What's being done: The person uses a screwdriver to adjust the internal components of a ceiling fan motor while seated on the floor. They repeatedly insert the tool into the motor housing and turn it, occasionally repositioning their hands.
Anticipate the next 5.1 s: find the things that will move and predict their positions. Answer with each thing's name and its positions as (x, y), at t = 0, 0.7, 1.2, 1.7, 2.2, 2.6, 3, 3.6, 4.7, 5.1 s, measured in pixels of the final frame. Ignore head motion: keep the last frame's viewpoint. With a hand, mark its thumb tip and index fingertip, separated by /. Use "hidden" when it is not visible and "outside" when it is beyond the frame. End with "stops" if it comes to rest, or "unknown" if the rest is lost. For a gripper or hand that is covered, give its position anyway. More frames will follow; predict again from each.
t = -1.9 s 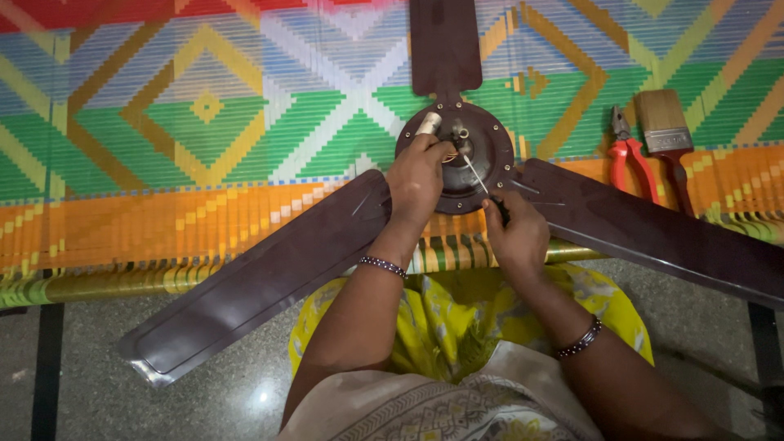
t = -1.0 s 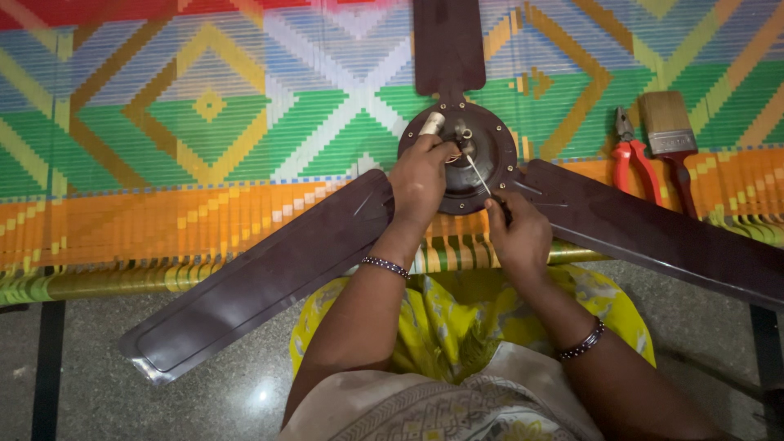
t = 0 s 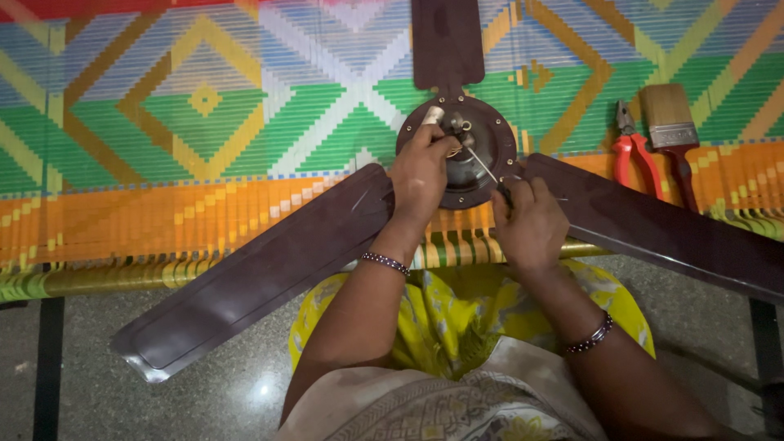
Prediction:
black-handled screwdriver: (496, 181) (525, 166) (530, 157) (528, 158) (523, 161) (519, 163) (517, 164) (519, 155) (533, 172) (529, 168)
left hand: (443, 148)/(454, 143) (436, 146)/(440, 126) (441, 151)/(439, 144) (417, 143)/(415, 135) (425, 148)/(418, 150) (428, 153)/(428, 153) (434, 155)/(435, 157) (443, 158)/(438, 148) (426, 191)/(424, 174) (422, 195)/(420, 175)
right hand: (495, 192)/(509, 183) (512, 178)/(529, 170) (518, 173)/(530, 164) (518, 173)/(527, 166) (513, 172)/(523, 165) (509, 172)/(520, 165) (507, 173)/(517, 165) (512, 167)/(524, 151) (541, 163)/(541, 156) (532, 190)/(529, 173)

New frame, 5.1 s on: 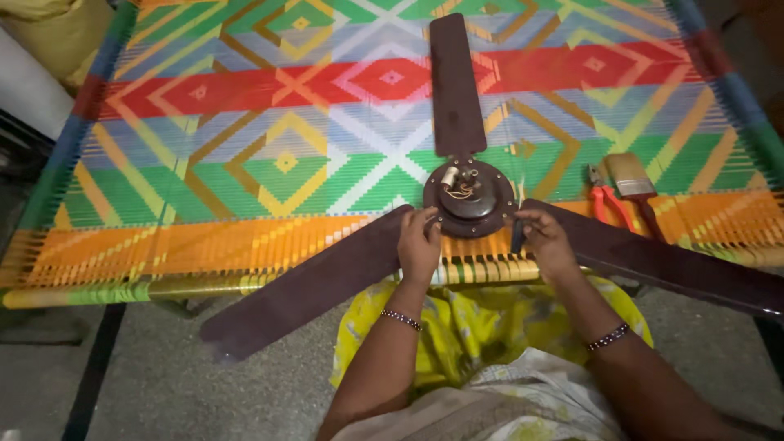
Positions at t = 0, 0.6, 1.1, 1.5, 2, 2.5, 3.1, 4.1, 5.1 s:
black-handled screwdriver: (519, 213) (554, 183) (523, 202) (516, 202) (511, 202) (512, 207) (522, 206) (511, 209) (511, 208)
left hand: (436, 225)/(434, 209) (431, 222)/(433, 209) (441, 223)/(439, 210) (446, 225)/(443, 212) (453, 225)/(450, 210) (446, 209)/(440, 190) (448, 210)/(443, 185) (457, 214)/(456, 188) (460, 223)/(458, 200)
right hand: (524, 230)/(520, 217) (565, 173)/(564, 177) (521, 197)/(528, 200) (519, 198)/(521, 198) (511, 199)/(515, 197) (514, 206)/(518, 201) (527, 200)/(529, 201) (510, 203)/(512, 202) (507, 203)/(510, 201)

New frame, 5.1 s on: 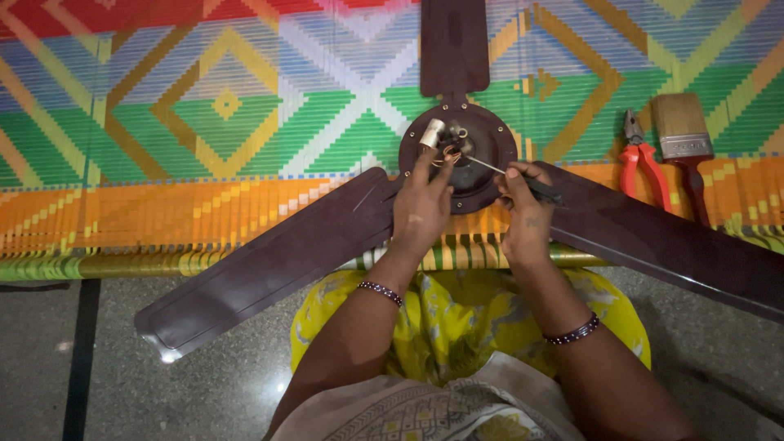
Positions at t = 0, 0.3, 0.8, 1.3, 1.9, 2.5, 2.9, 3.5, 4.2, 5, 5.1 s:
black-handled screwdriver: (514, 178) (513, 178) (512, 172) (513, 171) (516, 169) (538, 161) (538, 162) (524, 165) (517, 174) (508, 174) (509, 175)
white cylindrical capacitor with wires: (432, 134) (432, 133) (421, 140) (420, 144) (418, 154) (430, 152) (417, 162) (424, 156) (422, 156) (427, 151) (426, 151)
left hand: (449, 191)/(450, 161) (449, 192)/(451, 161) (446, 198)/(444, 165) (450, 201)/(447, 167) (451, 194)/(451, 165) (436, 151)/(437, 135) (413, 162)/(410, 143) (443, 205)/(442, 178) (462, 208)/(456, 165) (464, 206)/(456, 159) (463, 205)/(455, 159)
right hand: (510, 171)/(515, 167) (510, 172)/(515, 167) (511, 169)/(514, 165) (512, 166)/(514, 164) (515, 164)/(518, 161) (540, 155)/(538, 152) (541, 156)/(540, 154) (522, 160)/(522, 157) (523, 175)/(520, 168) (511, 177)/(510, 168) (510, 176)/(508, 169)

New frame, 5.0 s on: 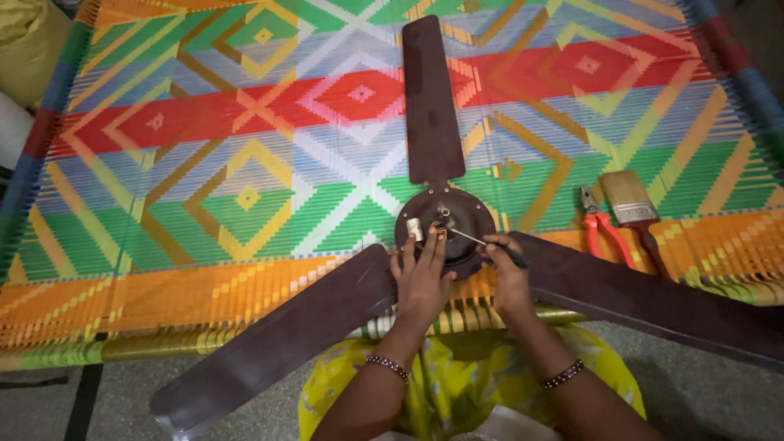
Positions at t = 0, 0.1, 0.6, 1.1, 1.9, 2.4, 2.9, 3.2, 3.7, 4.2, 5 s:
left hand: (452, 276)/(440, 235) (451, 275)/(439, 234) (452, 273)/(440, 234) (445, 265)/(429, 236) (448, 264)/(431, 234) (450, 267)/(434, 234) (455, 268)/(439, 235) (453, 260)/(440, 238) (440, 243)/(438, 231) (443, 235)/(438, 230) (446, 235)/(438, 234)

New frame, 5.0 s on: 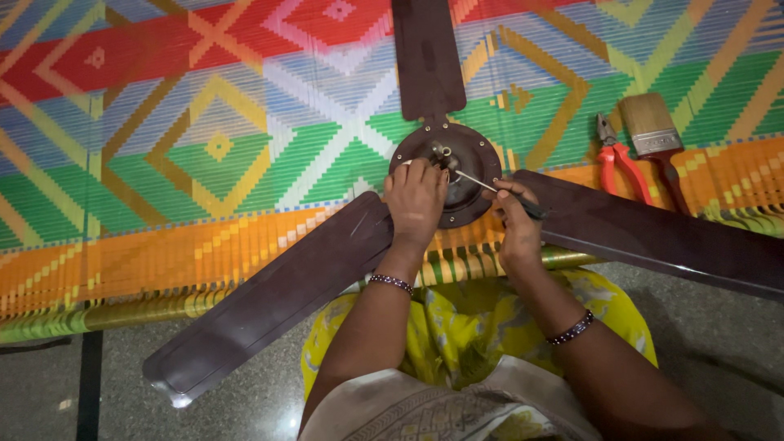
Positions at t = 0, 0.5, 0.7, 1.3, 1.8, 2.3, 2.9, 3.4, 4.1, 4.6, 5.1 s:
black-handled screwdriver: (499, 192) (498, 193) (497, 192) (495, 191) (489, 193) (471, 202) (510, 187) (496, 201) (470, 208) stops
right hand: (501, 192)/(498, 185) (501, 193)/(500, 186) (500, 192)/(500, 184) (499, 191)/(499, 184) (486, 196)/(486, 189) (468, 214)/(462, 203) (510, 190)/(502, 179) (497, 200)/(499, 194) (474, 231)/(467, 210) stops

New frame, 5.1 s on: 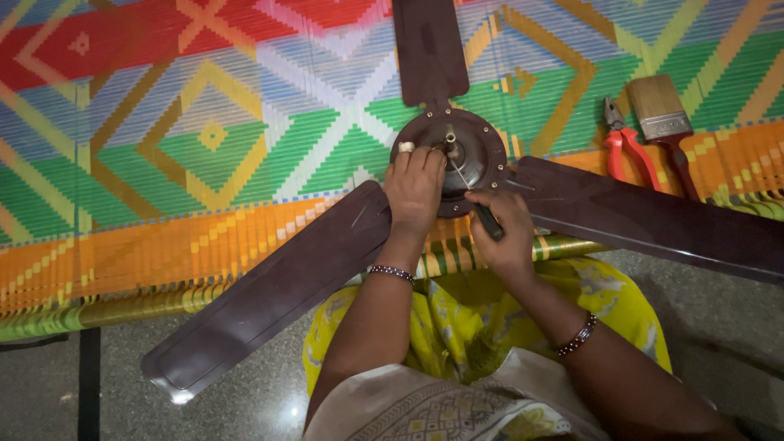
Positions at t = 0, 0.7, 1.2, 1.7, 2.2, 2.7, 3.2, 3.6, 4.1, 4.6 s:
black-handled screwdriver: (473, 196) (474, 195) (472, 197) (487, 188) (471, 197) (508, 185) (554, 162) (560, 153) (570, 157) (576, 198)
white cylindrical capacitor with wires: (407, 149) (406, 149) (406, 150) (407, 150) (410, 150) (412, 152) (409, 167) (407, 177) stops
left hand: (441, 161)/(438, 153) (442, 161)/(439, 151) (443, 162)/(442, 153) (445, 161)/(443, 154) (446, 160)/(444, 154) (448, 161)/(448, 157) (440, 161)/(433, 154) (450, 219)/(453, 221) outside outside
right hand: (477, 217)/(471, 196) (478, 217)/(471, 194) (473, 216)/(468, 194) (490, 198)/(487, 186) (469, 210)/(468, 191) (509, 176)/(512, 184) (571, 151)/(563, 159) (577, 147)/(563, 145) (590, 156)/(573, 148) (560, 192)/(563, 183)

